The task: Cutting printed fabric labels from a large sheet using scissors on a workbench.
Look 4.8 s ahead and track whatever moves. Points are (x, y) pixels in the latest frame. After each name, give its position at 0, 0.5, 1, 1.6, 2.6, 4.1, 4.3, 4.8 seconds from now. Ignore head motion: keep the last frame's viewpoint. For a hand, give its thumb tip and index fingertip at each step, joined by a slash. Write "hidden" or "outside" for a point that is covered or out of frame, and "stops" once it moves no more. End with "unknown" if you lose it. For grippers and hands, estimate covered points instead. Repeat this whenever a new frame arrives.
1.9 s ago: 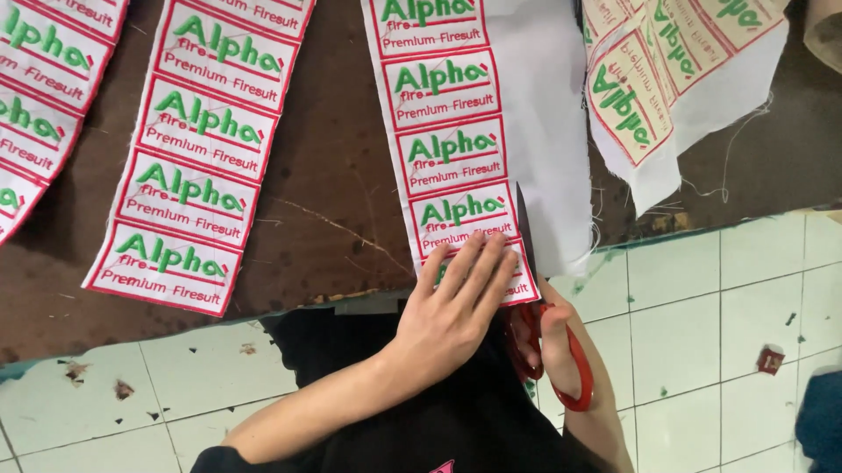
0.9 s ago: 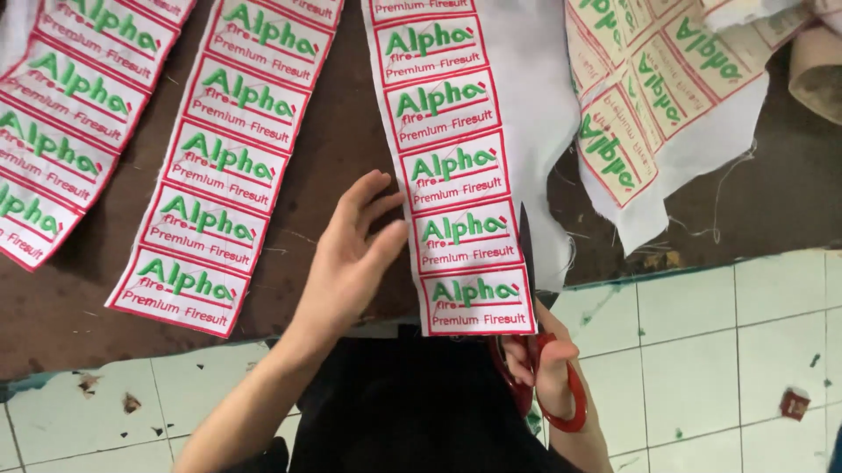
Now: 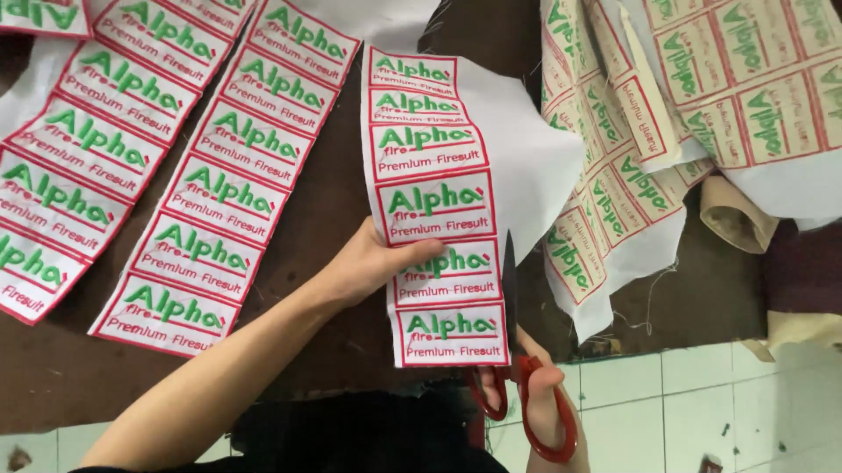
red-handled scissors: (516, 344) (510, 339) (519, 338) (516, 329) (527, 312) (533, 287) stops
strip of Alpha fabric labels: (437, 210) (434, 212) (444, 214) (447, 204) (448, 201) (456, 195) (461, 188) (456, 187)
white fabric offcut: (529, 164) (525, 170) (522, 166) (521, 165) (524, 158) (521, 139) (529, 134) (518, 139)
left hand: (442, 250)/(449, 224) (437, 249)/(447, 229) (448, 253)/(455, 232) (436, 226)/(454, 224) (450, 230)/(454, 212) (459, 221)/(468, 199) (451, 209)/(467, 190) (448, 172)/(459, 167)
right hand: (549, 371)/(475, 334) (527, 373)/(484, 321) (533, 369)/(494, 312) (534, 360)/(490, 303) (557, 345)/(491, 288) (560, 312)/(506, 261) (557, 306)/(504, 257) (563, 299)/(506, 264)

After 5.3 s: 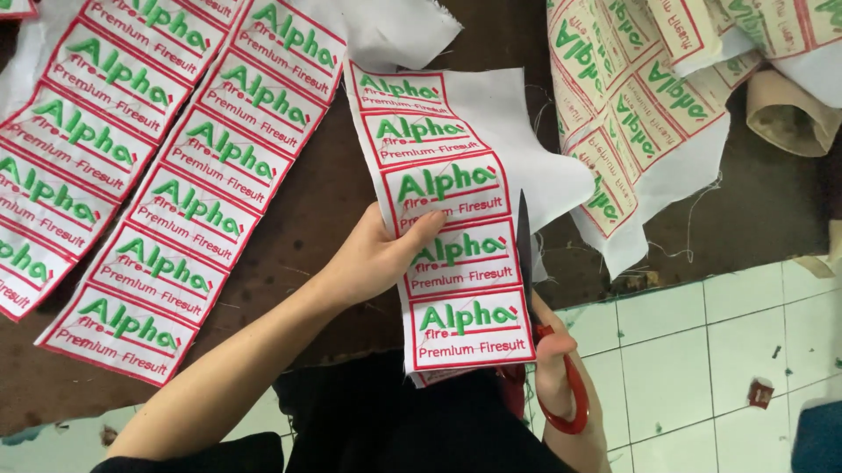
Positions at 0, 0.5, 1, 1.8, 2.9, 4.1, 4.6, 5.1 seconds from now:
red-handled scissors: (531, 313) (533, 328) (523, 360) (528, 349) (517, 326) (518, 306) (532, 294) (538, 294)
strip of Alpha fabric labels: (454, 226) (456, 233) (465, 268) (469, 273) (454, 264) (456, 265) (464, 267) (470, 274)
white fabric offcut: (529, 164) (536, 174) (559, 220) (569, 213) (553, 188) (555, 182) (572, 182) (583, 202)
left hand: (440, 216)/(460, 203) (441, 223)/(461, 209) (457, 254)/(479, 244) (447, 243)/(477, 230) (442, 209)/(459, 195) (451, 215)/(468, 205) (455, 225)/(478, 210) (464, 238)/(488, 220)
right hand: (558, 342)/(507, 281) (567, 365)/(506, 297) (545, 400)/(502, 326) (551, 387)/(497, 332) (536, 365)/(491, 297) (541, 352)/(485, 307) (550, 341)/(499, 292) (553, 339)/(497, 291)

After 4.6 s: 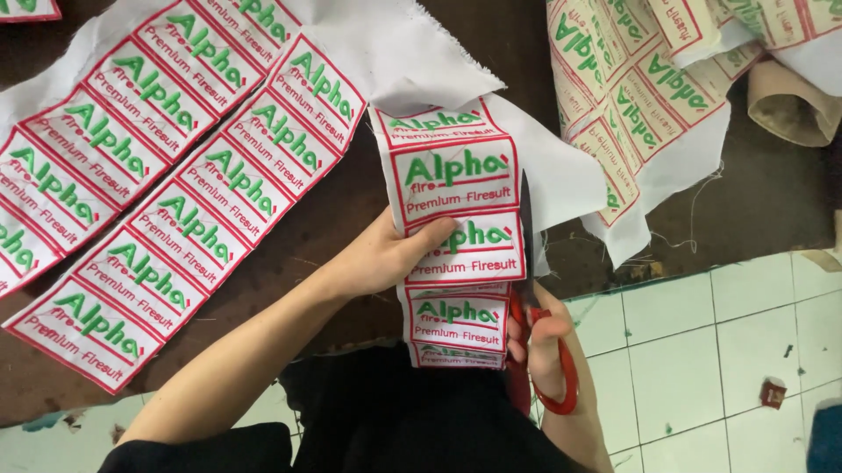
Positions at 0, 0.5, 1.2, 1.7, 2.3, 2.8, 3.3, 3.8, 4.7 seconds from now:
red-handled scissors: (530, 289) (536, 288) (530, 297) (536, 286) (543, 263) (541, 253) (544, 242) (544, 225) (542, 211)
strip of Alpha fabric labels: (460, 263) (467, 269) (464, 247) (474, 242) (481, 235) (477, 232) stops
white fabric offcut: (559, 173) (572, 192) (558, 197) (554, 181) (561, 166) (553, 163) (558, 162) (557, 152) (557, 145)
left hand: (449, 222)/(471, 207) (458, 233)/(481, 216) (448, 172)/(472, 173) (454, 182)/(478, 174) (458, 186)/(477, 180) (457, 172)/(476, 171) (461, 178)/(477, 177) (472, 175)/(479, 184) (470, 176)/(481, 186)
right hand: (551, 333)/(498, 290) (553, 328)/(496, 289) (547, 338)/(493, 312) (548, 319)/(499, 282) (556, 302)/(503, 266) (551, 295)/(504, 253) (545, 286)/(509, 227) (552, 266)/(493, 212) (568, 238)/(496, 206)

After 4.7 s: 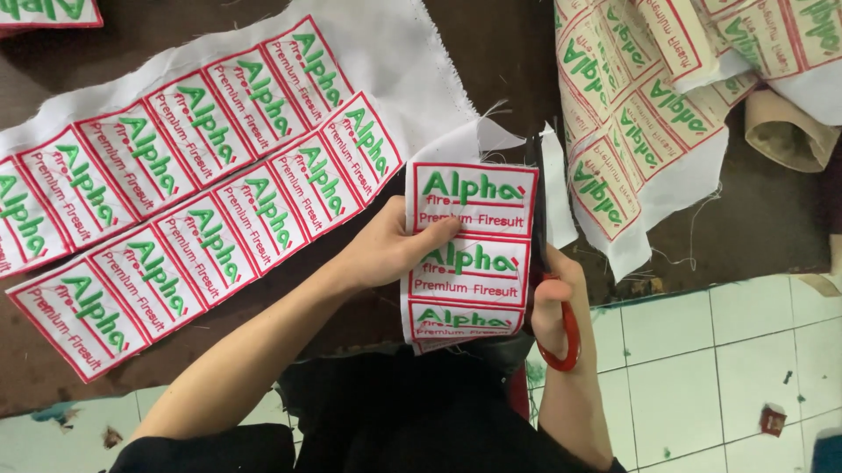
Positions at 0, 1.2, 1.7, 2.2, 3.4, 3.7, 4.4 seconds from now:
red-handled scissors: (541, 260) outside (602, 409) (575, 360) (575, 359) (574, 362) (570, 350)
strip of Alpha fabric labels: (470, 272) (449, 285) (445, 292) (444, 293) (452, 294) (452, 296) (430, 303)
white fabric offcut: (558, 194) (559, 448) hidden hidden hidden hidden hidden
left hand: (467, 221)/(479, 229) (442, 206)/(453, 193) (446, 208)/(455, 197) (444, 214)/(453, 202) (451, 219)/(467, 210) (450, 220)/(465, 214) (449, 233)/(469, 239)
right hand: (564, 295)/(495, 248) outside/(591, 470) (641, 472)/(551, 397) (592, 406)/(524, 363) (577, 400)/(526, 358) (577, 404)/(527, 359) (579, 394)/(531, 358)

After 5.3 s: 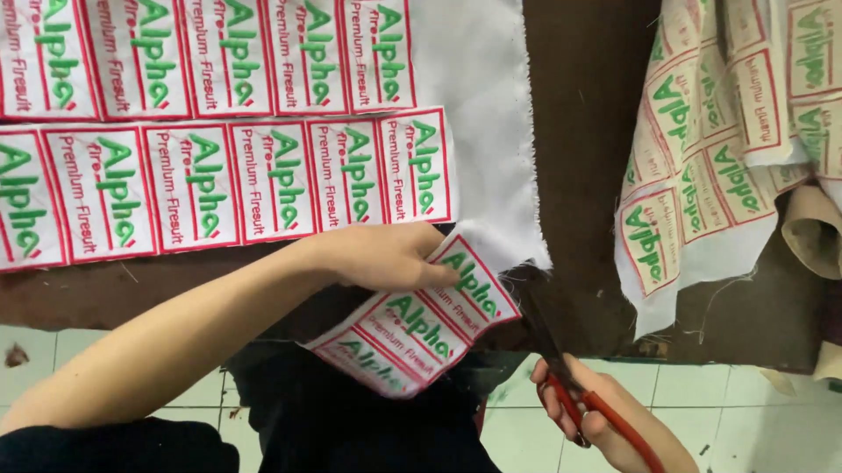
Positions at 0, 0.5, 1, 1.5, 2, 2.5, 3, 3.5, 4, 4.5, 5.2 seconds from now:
red-handled scissors: (559, 371) (549, 331) (546, 335) (549, 327) (541, 314) (529, 300) (525, 292) (530, 302) (809, 407) (703, 370) (579, 327)
strip of Alpha fabric labels: (424, 326) (428, 325) (433, 324) (437, 322) (436, 319) (435, 322) (438, 321) (437, 319) (668, 360) outside outside
strip of Alpha fabric labels: (230, 184) (230, 184) (230, 184) (230, 184) (230, 184) (230, 184) (230, 184) (230, 184) (219, 183) (226, 195) (227, 240)
left hand: (461, 277)/(428, 293) (454, 277)/(423, 279) (466, 269)/(429, 287) (455, 252)/(411, 272) (459, 252)/(416, 271) (459, 250)/(420, 273) (456, 251)/(437, 283) (454, 250)/(440, 280) (442, 263)/(426, 184) (397, 214)/(368, 149) (434, 250)/(425, 168)
right hand: (603, 407)/(528, 379) (572, 359)/(533, 349) (568, 358)/(550, 357) (541, 349)/(537, 343) (548, 334)/(507, 326) (561, 318)/(501, 320) (583, 311)/(540, 336) (558, 336)/(508, 336) (706, 378)/(733, 331) outside/(819, 313) (598, 326)/(554, 345)

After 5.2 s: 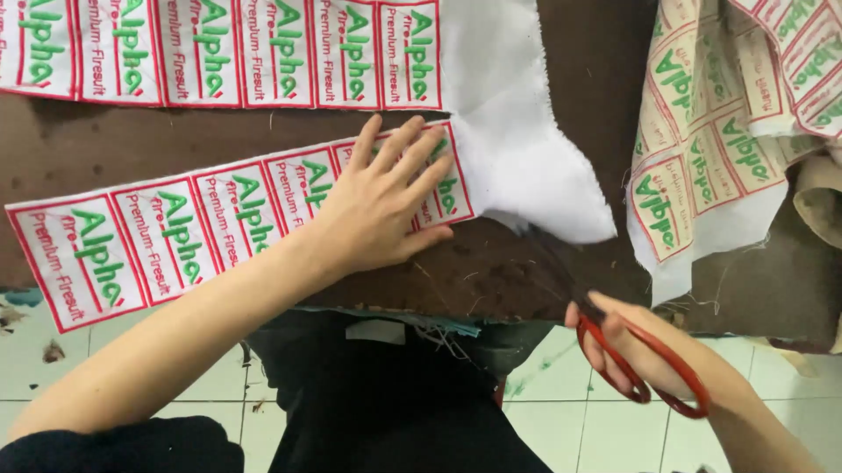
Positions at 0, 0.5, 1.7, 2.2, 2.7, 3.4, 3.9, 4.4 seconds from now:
red-handled scissors: (588, 310) (537, 330) (522, 274) (483, 163) (491, 126) (498, 144) (505, 143) (506, 149)
strip of Alpha fabric labels: (263, 217) (261, 240) (278, 230) (259, 192) stops
left hand: (455, 233)/(452, 157) (440, 219)/(434, 212) (457, 166)/(408, 145) (398, 79)/(349, 80) (389, 63)/(338, 69) (389, 55)/(328, 66) (391, 69)/(333, 75) (393, 67)/(320, 63)
right hand: (606, 306)/(563, 329) (577, 352)/(513, 358) (547, 288)/(491, 295) (527, 164)/(453, 195) (551, 111)/(470, 174) (561, 133)/(475, 190) (564, 129)/(479, 187) (565, 135)/(482, 196)

